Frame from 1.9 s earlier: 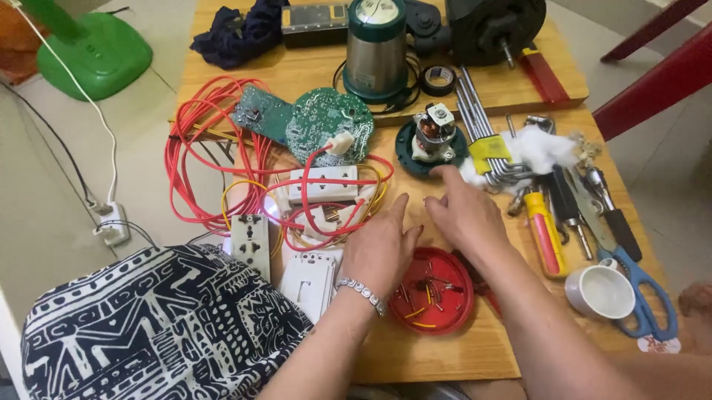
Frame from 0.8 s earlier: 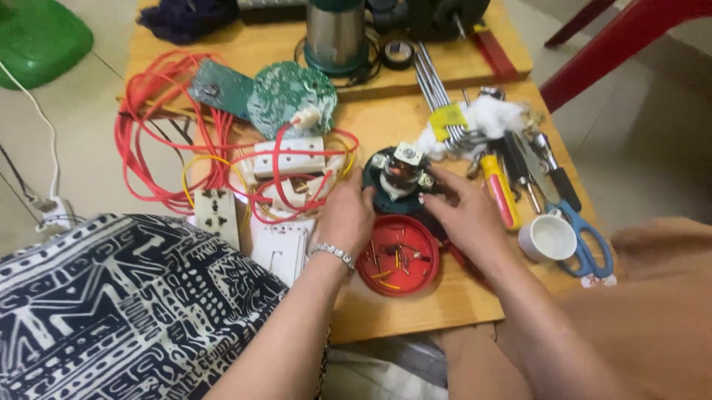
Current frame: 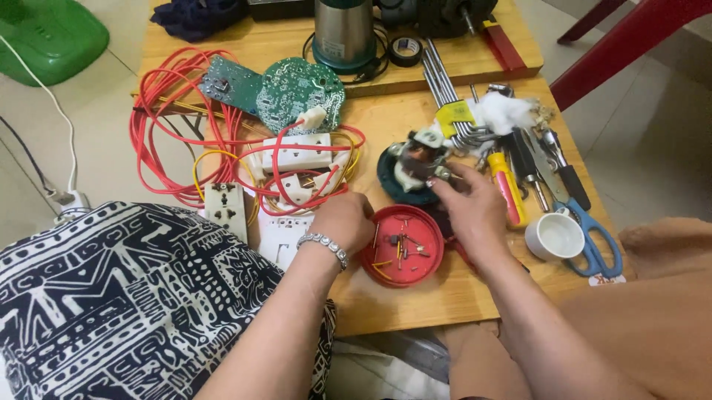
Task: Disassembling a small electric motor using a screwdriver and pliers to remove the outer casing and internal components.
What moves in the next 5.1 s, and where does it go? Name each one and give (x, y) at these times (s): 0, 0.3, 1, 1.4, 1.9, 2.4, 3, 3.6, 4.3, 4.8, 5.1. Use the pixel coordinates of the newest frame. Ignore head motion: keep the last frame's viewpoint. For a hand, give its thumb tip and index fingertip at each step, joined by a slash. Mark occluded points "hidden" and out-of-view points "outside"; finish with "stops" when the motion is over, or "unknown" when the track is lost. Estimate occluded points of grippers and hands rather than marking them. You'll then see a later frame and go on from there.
electric motor with dark green base: (415, 168) (432, 153) (396, 177) (355, 172) (368, 180) (385, 180) (392, 182) (380, 193) (349, 181) (357, 181) (354, 186)
round red parts dish: (402, 246) (404, 237) (405, 208) (405, 185) (396, 238) (404, 260) stops
left hand: (365, 227)/(368, 220) (369, 223)/(368, 215) (374, 168)/(359, 178) (323, 179)/(323, 169) (338, 176)/(329, 154) (355, 182)/(349, 161) (383, 173)/(362, 158) (411, 204)/(354, 161) (353, 160)/(329, 164) (337, 166)/(341, 165) (335, 169)/(335, 170)
right hand: (432, 185)/(448, 168) (446, 174)/(463, 157) (419, 197)/(433, 174) (389, 203)/(417, 153) (403, 265)/(405, 255) (433, 186)/(390, 227) (403, 224)/(412, 225) (416, 238)/(416, 197) (468, 217)/(460, 183) (467, 215)/(473, 206) (470, 217)/(473, 214)

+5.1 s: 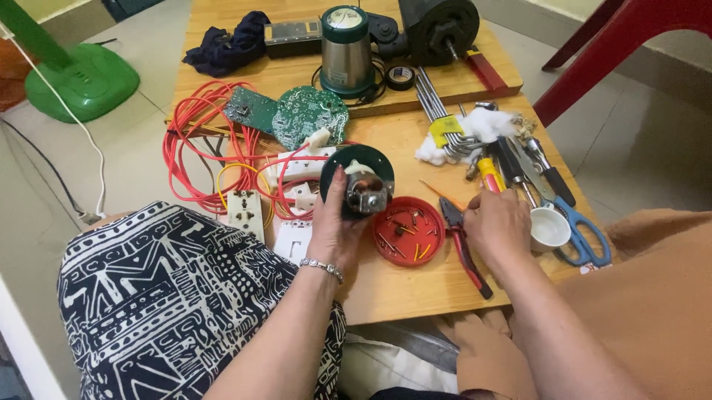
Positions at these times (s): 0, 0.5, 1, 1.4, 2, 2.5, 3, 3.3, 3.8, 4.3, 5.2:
electric motor with dark green base: (359, 183) (358, 189) (359, 190) (361, 190) (360, 190) (363, 191) (369, 193) stops
thin orange screwdriver: (452, 200) (469, 198) (420, 219) (420, 221) (422, 223) (438, 230) (429, 224) (424, 222) (434, 225) (429, 206) (419, 204)
left hand: (342, 165)/(342, 170) (346, 171)/(337, 174) (352, 173)/(338, 172) (354, 175)/(341, 171) (357, 175)/(340, 172) (359, 177)/(341, 171) (374, 183)/(349, 169) (376, 181)/(351, 167) (382, 184)/(356, 169) stops
right hand: (470, 212)/(473, 211) (473, 206)/(479, 202) (428, 234)/(429, 223) (422, 240)/(413, 240) (427, 240)/(412, 244) (422, 226)/(435, 247) (417, 231)/(422, 245) (421, 238)/(417, 232) (427, 235)/(434, 248) (420, 236)/(416, 218) (420, 231)/(415, 217)

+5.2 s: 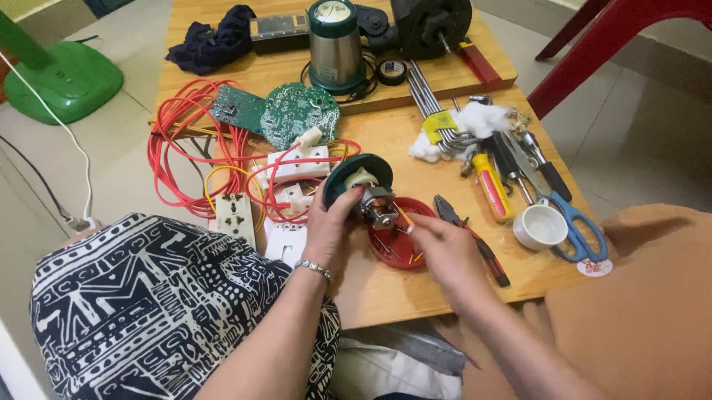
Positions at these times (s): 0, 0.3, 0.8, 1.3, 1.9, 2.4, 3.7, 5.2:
electric motor with dark green base: (365, 192) (367, 193) (362, 189) (363, 188) (361, 190) (363, 189) (358, 190) (374, 204)
thin orange screwdriver: (407, 221) (420, 238) (423, 233) (424, 234) (428, 237) (411, 221) (419, 233) (439, 224)
left hand: (374, 189)/(352, 171) (376, 188)/(353, 171) (372, 181)/(348, 167) (369, 180)/(345, 168) (368, 181)/(342, 168) (370, 184)/(344, 170) (359, 178)/(338, 170) (389, 218)/(361, 184)
right hand: (414, 233)/(409, 218) (419, 232)/(417, 228) (421, 227)/(418, 223) (424, 229)/(423, 230) (421, 226)/(412, 215) (420, 233)/(411, 219) (415, 229)/(418, 219) (434, 231)/(436, 231)

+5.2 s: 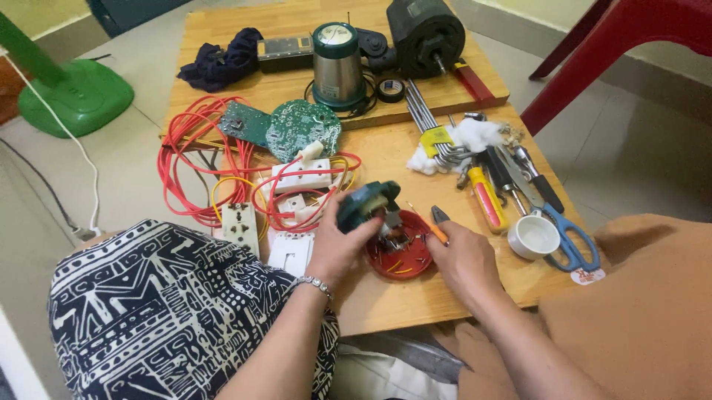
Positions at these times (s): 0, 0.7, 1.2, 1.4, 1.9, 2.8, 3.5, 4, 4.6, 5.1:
electric motor with dark green base: (373, 211) (380, 227) (382, 232) (382, 232) (382, 232) (374, 218) (355, 203) stops
thin orange screwdriver: (435, 231) (427, 202) (388, 200) (387, 203) (391, 202) (420, 197) (413, 219) (413, 226) stops
left hand: (387, 224)/(360, 192) (391, 217)/(377, 186) (378, 186)/(382, 187) (372, 186)/(376, 190) (393, 200)/(375, 180) (381, 211)/(364, 189) (337, 182)/(332, 182) (349, 187)/(339, 185) stops
right hand: (430, 238)/(432, 238) (427, 223)/(431, 186) (408, 225)/(416, 204) (416, 218)/(411, 216) (423, 205)/(414, 208) (431, 213)/(422, 212) (426, 232)/(416, 223) (429, 239)/(421, 230) stops

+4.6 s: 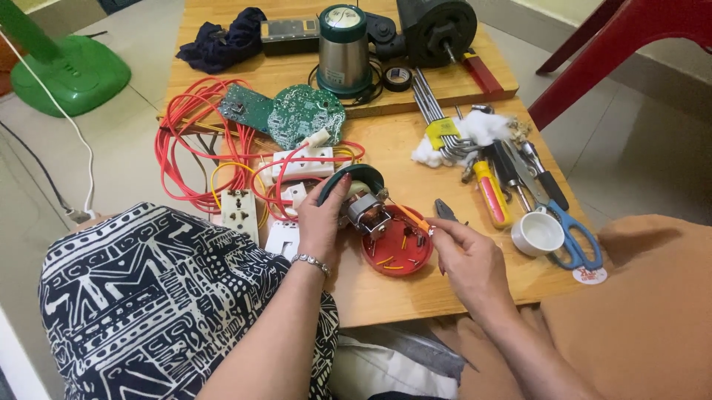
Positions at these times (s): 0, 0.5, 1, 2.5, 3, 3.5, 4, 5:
right hand: (435, 236)/(427, 226) (433, 234)/(425, 225) (436, 234)/(433, 238) (420, 237)/(419, 228) (426, 239)/(424, 223) (424, 237)/(421, 240) (426, 237)/(414, 240) (428, 235)/(416, 245)

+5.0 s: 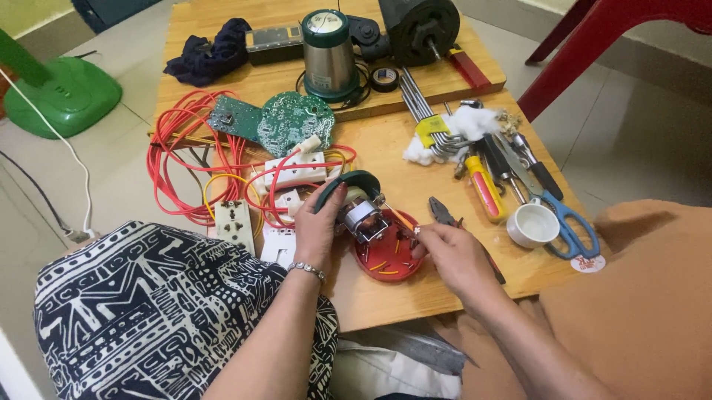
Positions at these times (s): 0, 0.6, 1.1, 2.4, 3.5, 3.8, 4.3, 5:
thin orange screwdriver: (407, 223) (406, 222) (407, 222) (411, 230) (436, 220) (410, 212) (402, 226) (422, 253)
right hand: (419, 235)/(409, 245) (420, 236)/(411, 231) (417, 239)/(415, 230) (411, 243)/(413, 231) (428, 229)/(433, 224) (419, 227)/(413, 221) (413, 239)/(408, 231) (408, 236)/(405, 236)

